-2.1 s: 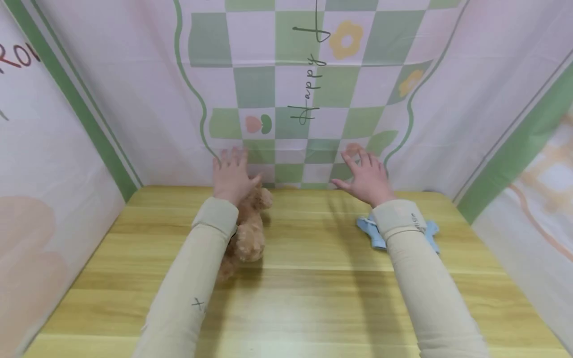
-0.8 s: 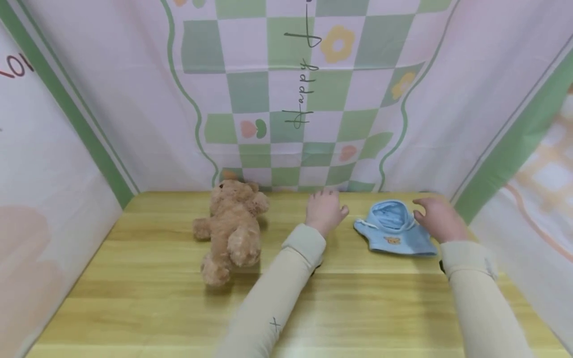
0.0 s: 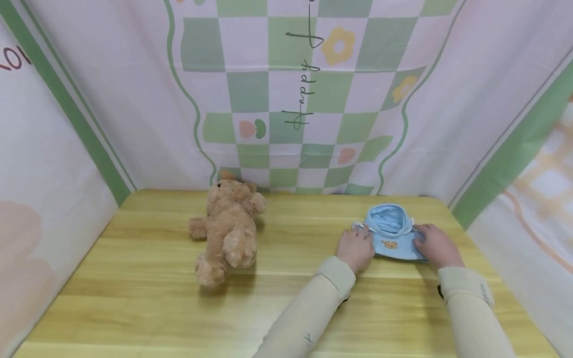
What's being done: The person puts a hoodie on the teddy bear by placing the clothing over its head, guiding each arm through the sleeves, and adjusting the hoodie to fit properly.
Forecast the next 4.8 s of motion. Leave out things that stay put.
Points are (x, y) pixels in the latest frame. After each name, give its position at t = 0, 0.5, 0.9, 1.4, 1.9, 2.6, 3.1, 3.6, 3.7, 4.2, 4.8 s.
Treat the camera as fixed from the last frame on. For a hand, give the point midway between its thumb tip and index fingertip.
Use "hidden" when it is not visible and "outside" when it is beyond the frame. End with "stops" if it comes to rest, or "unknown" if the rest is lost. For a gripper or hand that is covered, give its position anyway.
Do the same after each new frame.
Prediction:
small light blue hoodie: (390, 235) (386, 240) (383, 243) (378, 244) (366, 232) (358, 196) (331, 166) (285, 167) (275, 167) (226, 183) (218, 205)
left hand: (383, 242) (374, 244) (376, 244) (373, 247) (360, 221) (343, 183) (317, 150) (276, 155) (266, 156) (217, 171) (212, 200)
right hand: (425, 233) (416, 241) (411, 242) (407, 242) (398, 224) (387, 188) (366, 161) (324, 160) (314, 161) (267, 176) (257, 197)

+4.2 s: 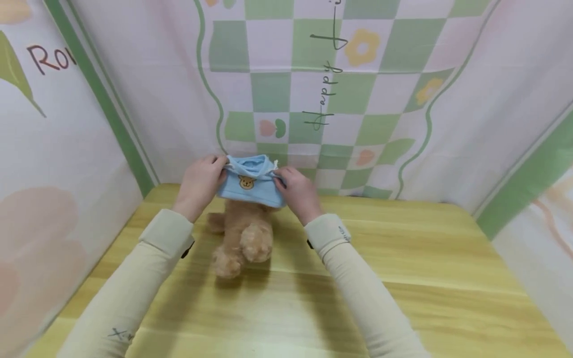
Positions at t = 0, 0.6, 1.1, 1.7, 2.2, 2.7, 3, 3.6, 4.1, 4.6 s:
brown teddy bear: (244, 221) (244, 221) (237, 229) (247, 228) (257, 228) (275, 231) (288, 232) (305, 235) (316, 240) (315, 240)
small light blue hoodie: (250, 181) (242, 202) (244, 204) (252, 205) (260, 205) (279, 207) (290, 209) (307, 211) (318, 215) (316, 214)
left hand: (239, 168) (232, 197) (236, 205) (247, 206) (254, 205) (271, 208) (282, 209) (299, 212) (308, 215) (307, 214)
right hand: (286, 175) (275, 195) (276, 201) (283, 205) (292, 207) (311, 210) (322, 212) (342, 215) (353, 220) (351, 218)

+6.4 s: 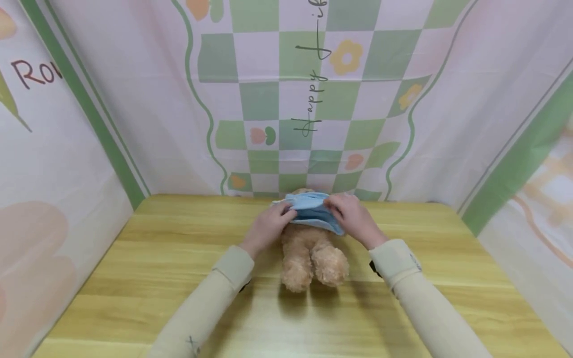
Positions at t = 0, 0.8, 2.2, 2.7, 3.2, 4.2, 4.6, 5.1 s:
brown teddy bear: (309, 238) (309, 238) (309, 238) (303, 244) (303, 249) (303, 249) (296, 252) (295, 253)
small light blue hoodie: (310, 212) (308, 173) (300, 195) (299, 201) (300, 200) (300, 190) (300, 195) (300, 197)
left hand: (306, 214) (296, 164) (295, 202) (295, 210) (293, 204) (295, 194) (298, 202) (299, 199)
right hand: (337, 206) (340, 164) (331, 204) (331, 212) (331, 214) (333, 195) (330, 198) (333, 203)

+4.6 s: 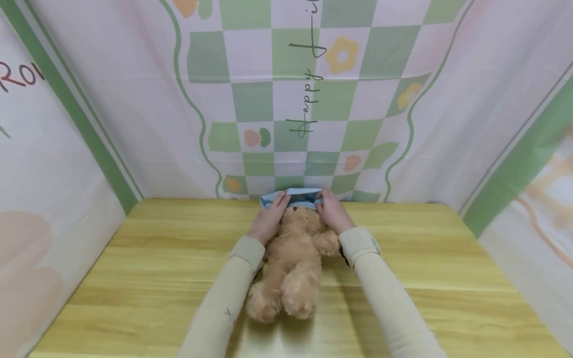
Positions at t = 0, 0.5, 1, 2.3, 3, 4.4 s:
left hand: (295, 204) (295, 202) (294, 205) (300, 219) (298, 223) (294, 225)
right hand: (328, 200) (331, 206) (336, 213) (330, 229) (330, 225) unknown

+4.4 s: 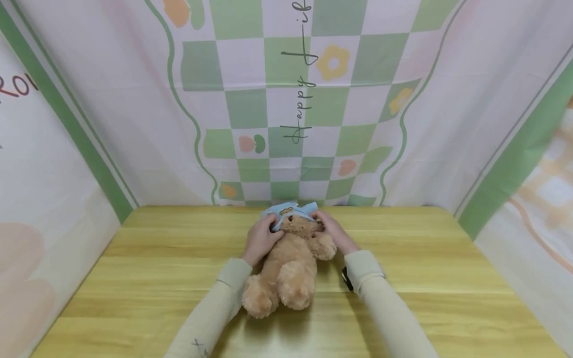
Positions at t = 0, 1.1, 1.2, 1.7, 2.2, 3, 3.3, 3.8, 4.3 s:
left hand: (290, 230) (302, 231) (301, 232) (302, 236) (299, 235) (302, 225) (296, 228) (294, 228) (293, 238)

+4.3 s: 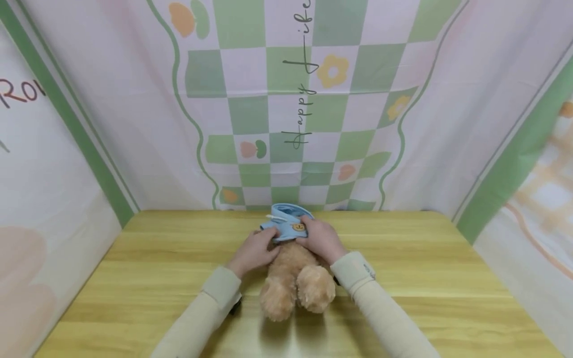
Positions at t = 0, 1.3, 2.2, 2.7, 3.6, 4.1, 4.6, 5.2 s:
left hand: (293, 241) (306, 229) (308, 238) (298, 232) (296, 231) (295, 232) (289, 238) (294, 231)
right hand: (309, 230) (325, 238) (321, 219) (322, 236) (318, 237) (312, 227) stops

